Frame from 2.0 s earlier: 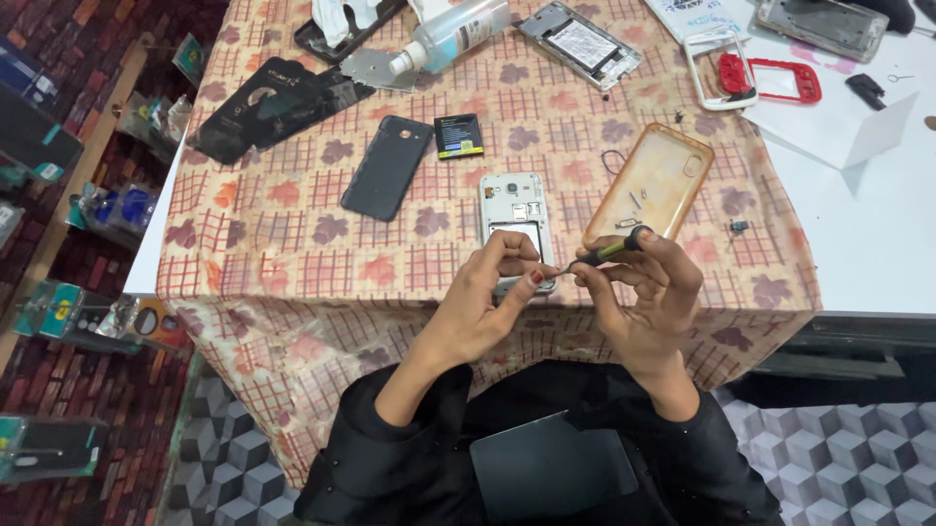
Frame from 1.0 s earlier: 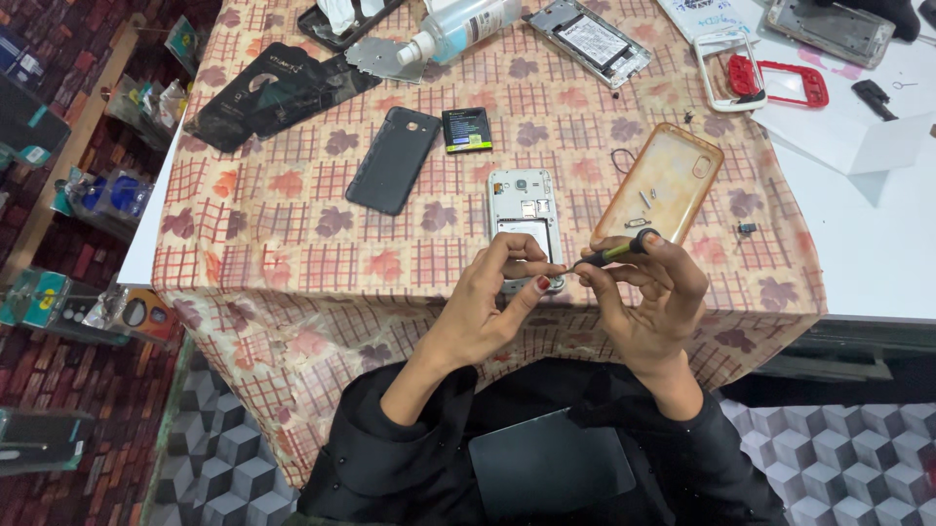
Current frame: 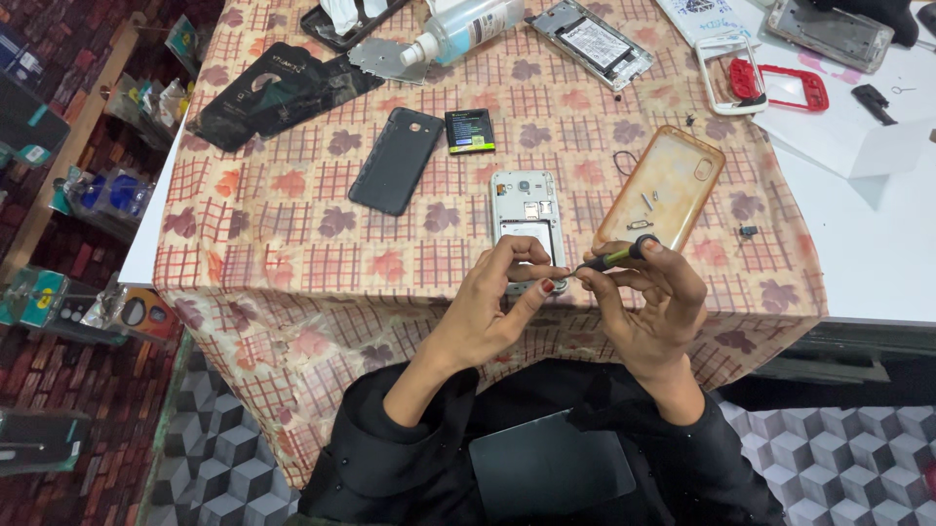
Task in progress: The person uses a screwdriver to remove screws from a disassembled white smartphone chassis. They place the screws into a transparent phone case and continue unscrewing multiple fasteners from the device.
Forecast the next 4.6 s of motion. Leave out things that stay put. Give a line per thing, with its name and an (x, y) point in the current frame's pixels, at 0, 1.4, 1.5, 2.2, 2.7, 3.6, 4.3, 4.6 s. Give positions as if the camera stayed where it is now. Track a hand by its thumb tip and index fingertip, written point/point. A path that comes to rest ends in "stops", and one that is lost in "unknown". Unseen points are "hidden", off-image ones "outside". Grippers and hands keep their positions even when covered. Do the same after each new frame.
green and black screwdriver: (613, 257) (596, 243) (608, 240) (598, 239) (604, 239) (721, 203) (734, 221) (735, 224)
left hand: (549, 285)/(543, 257) (530, 297)/(522, 270) stops
right hand: (592, 270)/(651, 245) (579, 259)/(636, 203) (573, 246)/(639, 198) (572, 258)/(634, 207) (573, 256)/(633, 205) (693, 213)/(805, 184) (699, 236)/(802, 212) (703, 238)/(805, 216)

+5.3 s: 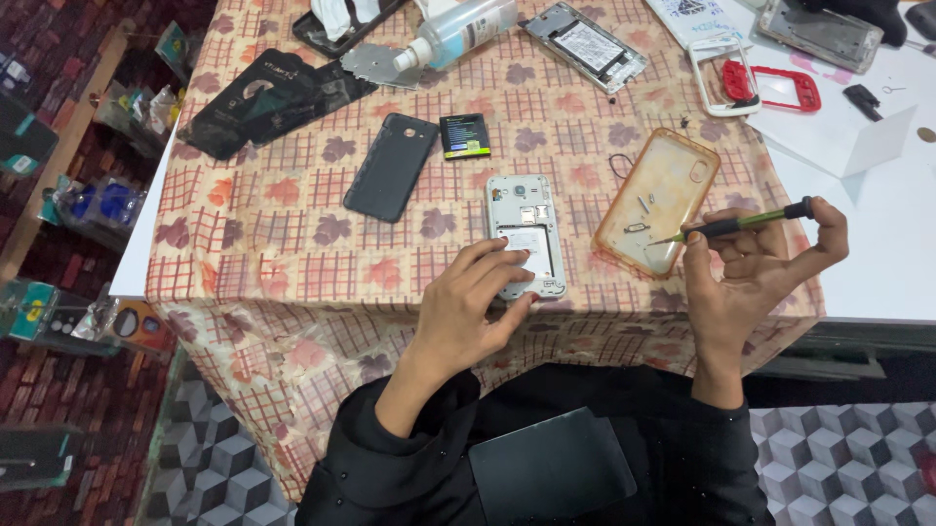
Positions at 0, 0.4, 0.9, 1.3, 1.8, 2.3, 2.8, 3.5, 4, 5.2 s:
green and black screwdriver: (731, 225) (739, 228) (660, 240) (732, 226) (751, 220) (758, 223) (678, 269) (629, 275) (627, 274) (580, 267)
left hand: (527, 298)/(523, 279) (526, 300)/(524, 279) (531, 302)/(523, 275) (544, 281)/(544, 262) (624, 237)/(637, 224) (637, 237)/(640, 218) (547, 281)/(534, 262) (528, 279)/(511, 252) (528, 279)/(514, 253) (513, 293)/(510, 267)
right hand: (699, 239)/(802, 216) (701, 240)/(812, 222) (630, 255)/(722, 229) (694, 235)/(813, 221) (722, 229)/(839, 206) (722, 231)/(840, 213) (644, 279)/(763, 260) (598, 281)/(706, 268) (596, 282)/(704, 268) (555, 288)/(621, 252)

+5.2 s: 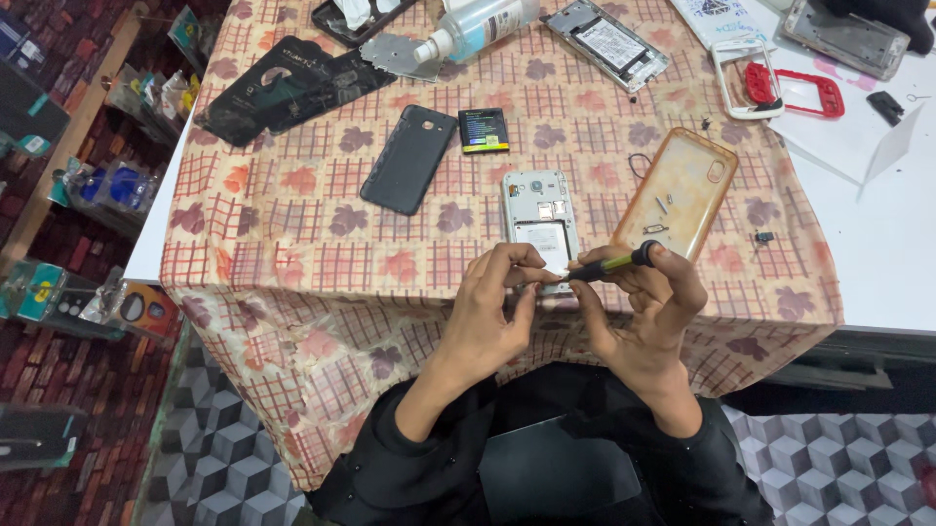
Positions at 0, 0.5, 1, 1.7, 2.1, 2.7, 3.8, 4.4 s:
green and black screwdriver: (604, 266) (589, 275) (578, 273) (569, 268) (573, 265) (571, 246) (585, 255) (575, 257)
right hand: (575, 286)/(649, 251) (559, 292)/(621, 267) (556, 289)/(606, 260) (558, 287)/(600, 247) (561, 286)/(606, 246) (559, 274)/(604, 210) (572, 279)/(626, 224) (568, 283)/(611, 231)

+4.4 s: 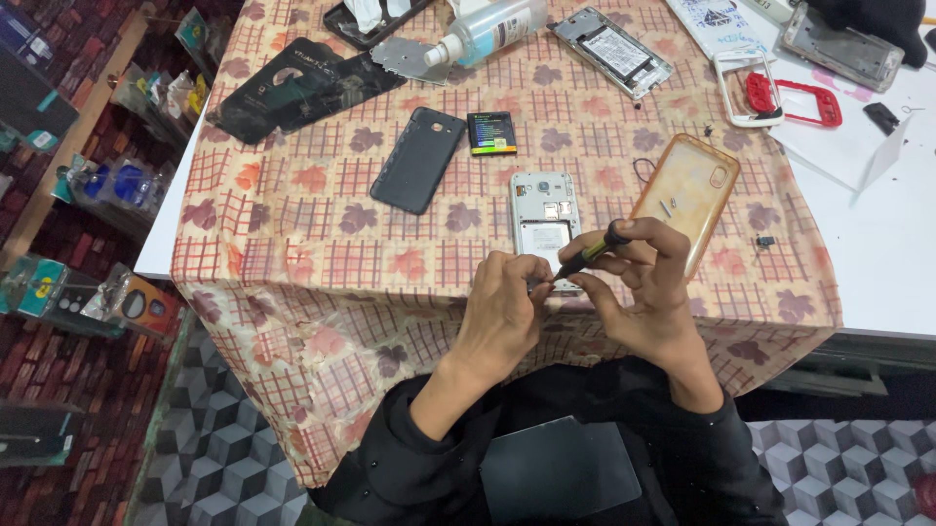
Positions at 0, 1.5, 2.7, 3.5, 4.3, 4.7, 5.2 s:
green and black screwdriver: (585, 256) (742, 214) (727, 230) (756, 223) (768, 223) stops
left hand: (543, 288)/(540, 262) (532, 295)/(535, 267) (533, 295)/(533, 271) (627, 234)/(637, 220) (621, 245)/(628, 251) (632, 241)/(632, 239) (650, 241)/(643, 227)
right hand: (577, 282)/(621, 230) (693, 219)/(828, 201) (689, 238)/(792, 225) (717, 234)/(838, 217) (726, 227)/(845, 214) stops

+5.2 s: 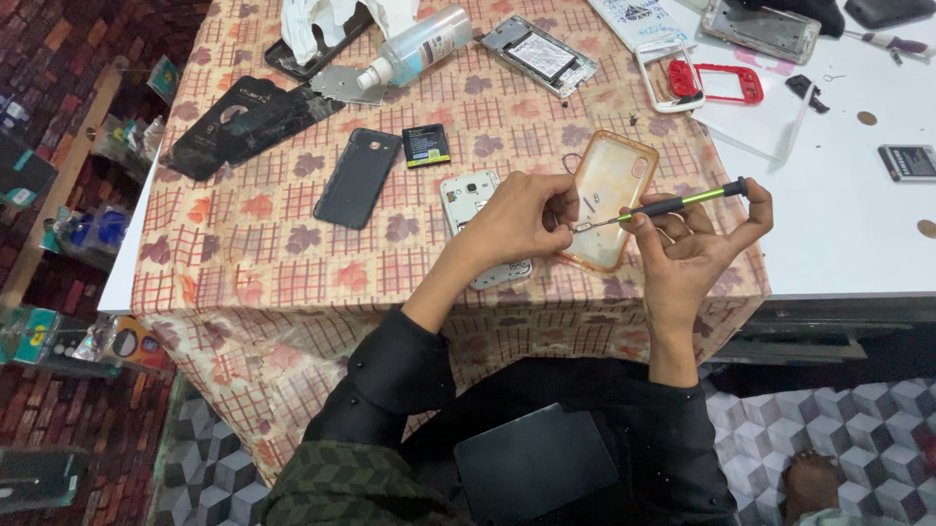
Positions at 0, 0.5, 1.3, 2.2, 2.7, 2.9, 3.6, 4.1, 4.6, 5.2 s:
green and black screwdriver: (668, 206) (667, 206) (536, 258) (503, 255) (495, 253) (504, 251) (521, 249) (535, 253) (549, 255) (541, 257)
left hand: (566, 232)/(561, 219) (535, 238)/(541, 231) (477, 280)/(464, 271) (439, 304)/(457, 275) (441, 311)/(458, 277) (448, 302)/(462, 278) (465, 295)/(461, 280) (474, 302)/(472, 290) (478, 288)/(472, 274) (472, 284)/(467, 277)
right hand: (635, 213)/(735, 189) (638, 217)/(737, 192) (513, 273)/(585, 236) (493, 272)/(534, 231) (487, 274)/(518, 232) (493, 273)/(533, 226) (508, 268)/(558, 221) (520, 272)/(578, 226) (531, 269)/(602, 227) (522, 271)/(594, 231)

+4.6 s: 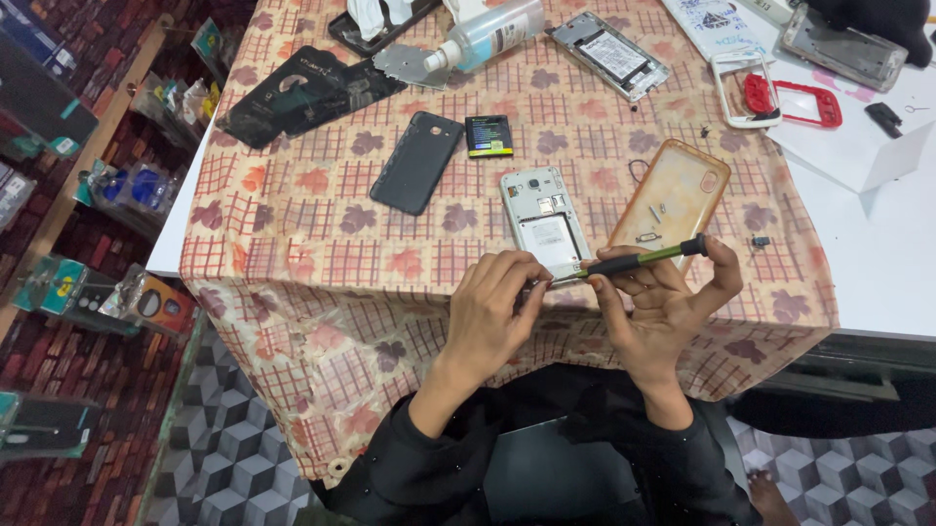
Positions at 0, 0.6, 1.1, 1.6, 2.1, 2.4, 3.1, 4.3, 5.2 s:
green and black screwdriver: (626, 263) (620, 264) (619, 266) (613, 266) (585, 259) (573, 255) (563, 243) (571, 241) (752, 228)
white smartphone chassis: (546, 228) (546, 228) (546, 228) (546, 228) (546, 228) (546, 228) (546, 228) (546, 228) (524, 236)
left hand: (542, 288)/(538, 273) (537, 284)/(532, 276) (535, 286)/(531, 275) (534, 284)/(529, 274) (509, 296)/(529, 271) (511, 297)/(530, 273) (509, 295)/(525, 274) (512, 293)/(520, 278) (523, 265)/(490, 226)
right hand: (600, 275)/(695, 241) (593, 276)/(689, 243) (592, 277)/(689, 246) (586, 278)/(679, 246) (564, 277)/(629, 236) (555, 275)/(605, 230) (546, 263)/(589, 202) (557, 262)/(609, 204) (713, 236)/(828, 218)

